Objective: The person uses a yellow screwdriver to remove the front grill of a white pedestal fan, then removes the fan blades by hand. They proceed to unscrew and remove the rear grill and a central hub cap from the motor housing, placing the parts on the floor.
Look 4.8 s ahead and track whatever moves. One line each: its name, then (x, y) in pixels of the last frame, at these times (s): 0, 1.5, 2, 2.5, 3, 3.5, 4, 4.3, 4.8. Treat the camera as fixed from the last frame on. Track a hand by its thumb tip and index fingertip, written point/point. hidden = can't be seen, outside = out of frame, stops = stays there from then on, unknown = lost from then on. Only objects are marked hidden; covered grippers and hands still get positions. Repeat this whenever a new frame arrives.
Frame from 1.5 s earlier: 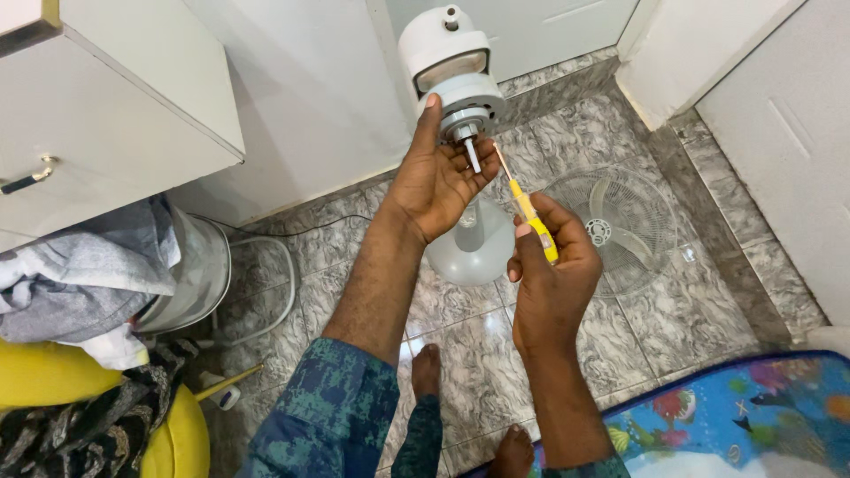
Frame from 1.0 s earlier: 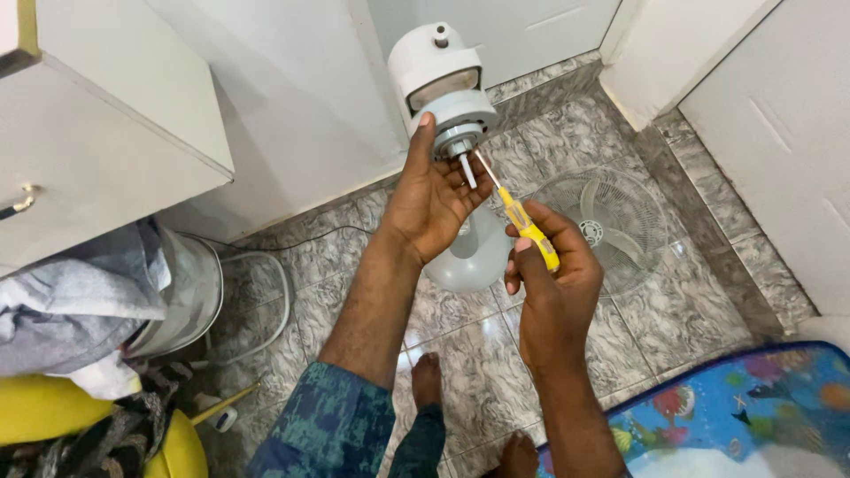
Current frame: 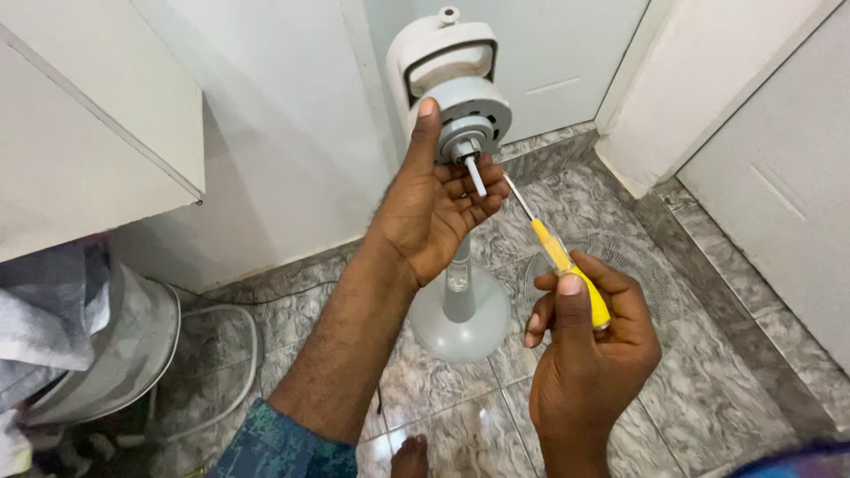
yellow screwdriver: (558, 255) (501, 225) (498, 224) (496, 218) (497, 226) (480, 253) (471, 245) (479, 247) (484, 257)
left hand: (417, 112)/(484, 161) (417, 162)/(480, 161) (404, 148)/(471, 148) (419, 147)/(472, 148) stops
right hand: (574, 279)/(574, 260) (498, 229)/(513, 222) (492, 221)/(507, 218) (489, 225)/(506, 220) (503, 237)/(528, 222) (471, 277)/(510, 251) (475, 261)/(482, 261) (482, 256)/(502, 247) (486, 272)/(501, 255)

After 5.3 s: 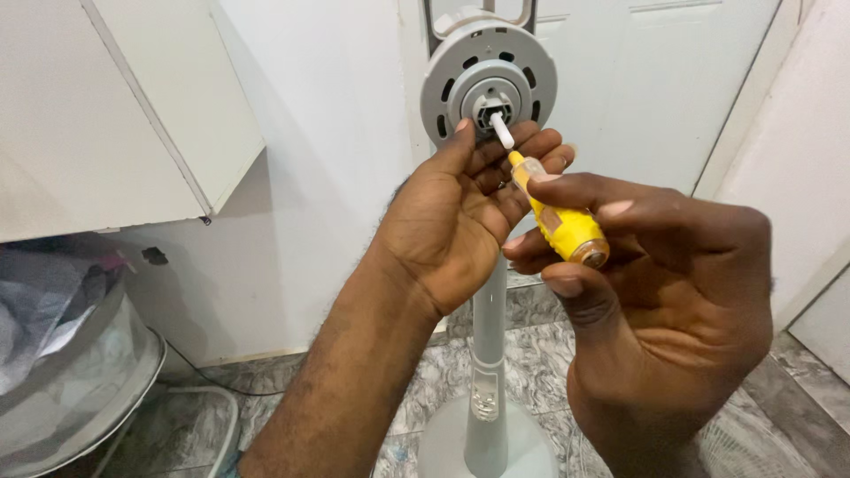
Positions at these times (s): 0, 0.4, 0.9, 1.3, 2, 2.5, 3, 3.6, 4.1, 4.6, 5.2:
yellow screwdriver: (547, 203) (541, 192) (547, 184) (529, 188) (534, 180) (534, 185) (544, 175) (542, 181) (570, 191) (589, 195) (647, 103)
left hand: (456, 126)/(528, 134) (449, 114)/(520, 122) (445, 115)/(513, 121) (443, 112)/(514, 121) (443, 117)/(509, 126) (447, 113)/(510, 119) (451, 120)/(514, 127) (449, 121)/(507, 124) (459, 130)/(505, 130) (475, 140)/(508, 139) (438, 167)/(456, 162)
right hand: (561, 240)/(588, 203) (558, 250)/(566, 210) (584, 230)/(573, 174) (547, 226)/(560, 173) (572, 230)/(557, 183) (568, 225)/(562, 195) (580, 212)/(576, 179) (584, 218)/(585, 186) (618, 236)/(620, 200) (653, 245)/(657, 206) (767, 20)/(724, 32)

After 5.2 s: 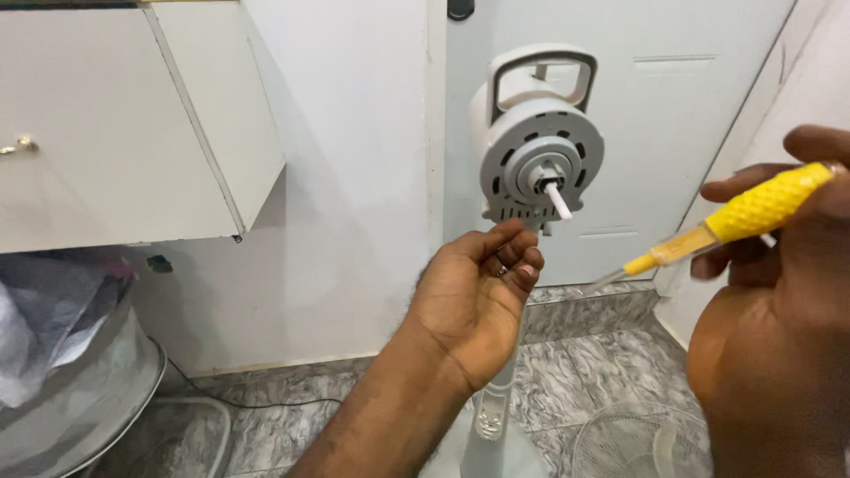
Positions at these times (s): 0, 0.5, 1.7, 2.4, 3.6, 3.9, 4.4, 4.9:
yellow screwdriver: (711, 234) (676, 168) (751, 317) outside (623, 297) (618, 305) (639, 318) (726, 305)
grey plastic hub ring: (545, 170) (569, 175) (621, 292) (846, 402) (569, 221) (566, 221) stops
left hand: (497, 237)/(512, 232) (522, 154)/(540, 185) (597, 277)/(591, 323) (446, 376)/(575, 397) (525, 247)/(548, 259) (534, 231)/(555, 246) (526, 229)/(549, 245) (514, 249)/(552, 282)
right hand: (828, 211)/(778, 184) (626, 146)/(617, 146) (663, 273)/(657, 272) outside/(782, 320) (608, 190)/(601, 229) (609, 189)/(609, 230) (630, 198)/(606, 245) (630, 283)/(635, 282)

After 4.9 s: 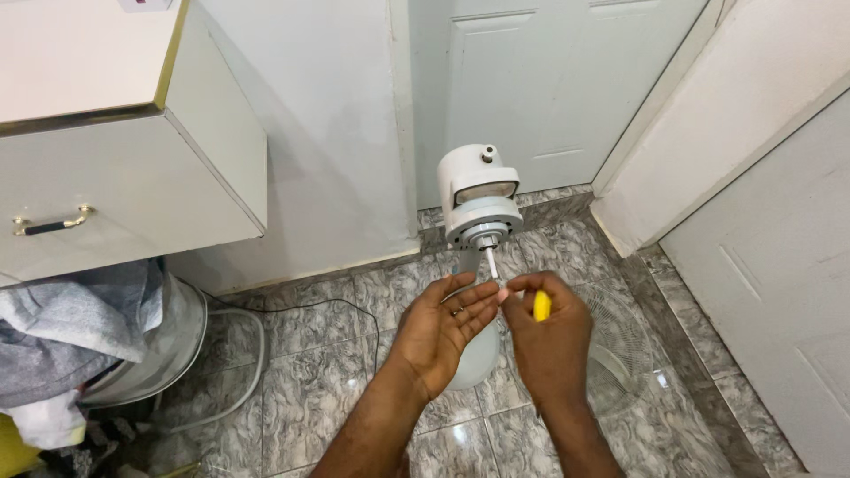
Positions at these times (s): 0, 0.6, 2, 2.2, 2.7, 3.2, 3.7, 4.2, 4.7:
yellow screwdriver: (541, 307) hidden (566, 338) (556, 329) (537, 329) (527, 322) (524, 312) (526, 303) (527, 300)
small metal screw: hidden hidden (476, 285) (485, 274) (491, 268) (489, 265) (493, 252) hidden hidden
left hand: (451, 275)/(473, 278) (439, 308)/(474, 313) (466, 282)/(474, 289) (474, 272)/(483, 277) (483, 264)/(489, 270) (484, 266)/(485, 269) (484, 267)/(498, 259) (473, 260)/(494, 256) (465, 258)/(489, 257)
right hand: (503, 296)/(508, 291) (459, 352)/(467, 351) (602, 322)/(579, 325) (569, 343)/(566, 328) (539, 342)/(541, 324) (534, 336)/(533, 322) (533, 323)/(527, 312) (533, 308)/(527, 301) (535, 308)/(530, 298)

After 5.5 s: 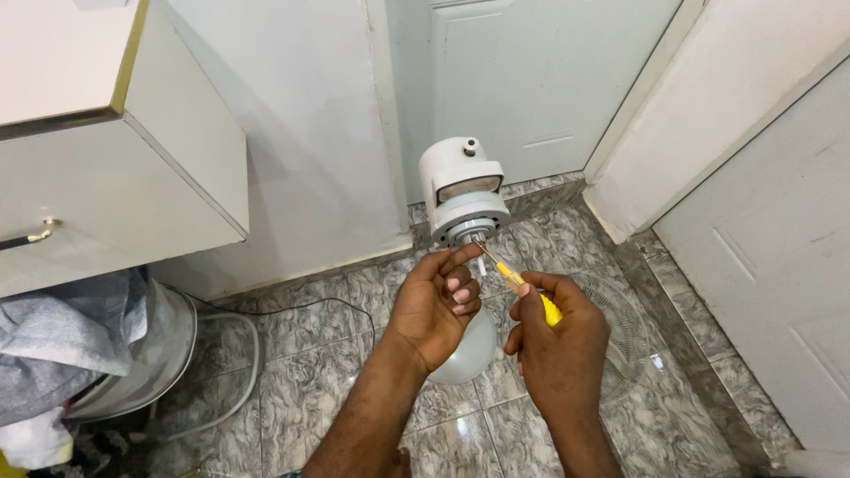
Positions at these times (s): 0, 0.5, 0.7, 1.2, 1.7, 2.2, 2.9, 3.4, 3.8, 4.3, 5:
yellow screwdriver: (519, 283) (514, 287) (514, 290) (507, 297) (498, 293) (508, 289) (500, 288) (514, 288) (513, 294) (514, 291) (505, 287)
left hand: (447, 249)/(478, 251) (443, 258)/(468, 252) (446, 259)/(466, 243) (461, 260)/(476, 240) (457, 265)/(473, 243) (457, 265)/(469, 243) (456, 268)/(466, 243) (456, 270)/(467, 246) (466, 251)/(483, 257) (468, 235)/(467, 262) (471, 237)/(487, 254)
right hand: (523, 286)/(518, 283) (519, 289)/(513, 286) (516, 295)/(514, 290) (513, 305)/(505, 298) (517, 304)/(502, 303) (517, 302)/(505, 306) (509, 302)/(511, 294) (528, 295)/(518, 284) (511, 304)/(531, 289) (514, 303)/(527, 290) (517, 300)/(517, 292)

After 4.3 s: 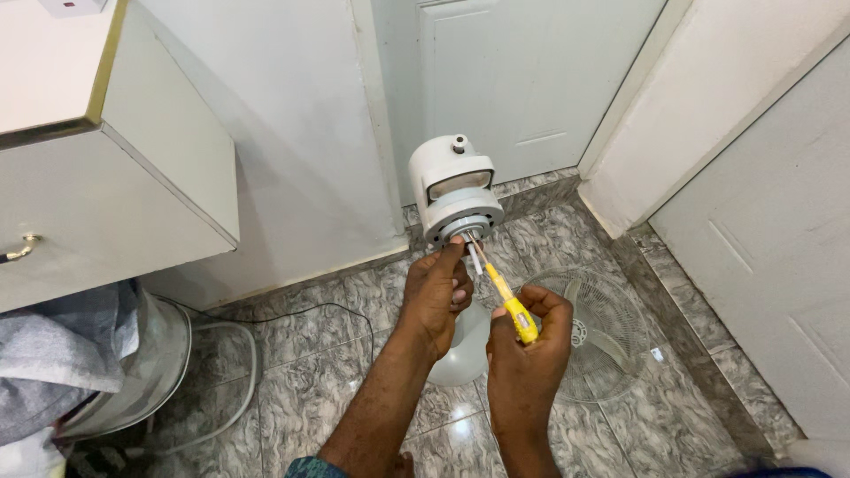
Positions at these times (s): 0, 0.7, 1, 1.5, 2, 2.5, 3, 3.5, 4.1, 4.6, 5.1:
yellow screwdriver: (506, 295) (497, 290) (501, 297) (502, 295) (499, 283) (498, 288) (487, 292) (484, 289) (501, 329) (504, 320) (497, 311)
left hand: (459, 239)/(459, 266) (461, 241)/(478, 257) (463, 241)/(477, 257) (461, 240)/(478, 256) (457, 235)/(455, 263) (456, 235)/(460, 259) (451, 236)/(457, 260) (452, 235)/(465, 249) (430, 295)/(435, 280) (457, 293)/(464, 287) (448, 288)/(452, 284)
right hand: (506, 307)/(519, 293) (510, 303)/(509, 295) (499, 310)/(511, 295) (503, 304)/(512, 292) (514, 288)/(510, 286) (502, 293)/(506, 287) (484, 297)/(490, 290) (490, 293)/(486, 285) (505, 337)/(505, 313) (509, 334)/(508, 313) (499, 324)/(498, 302)

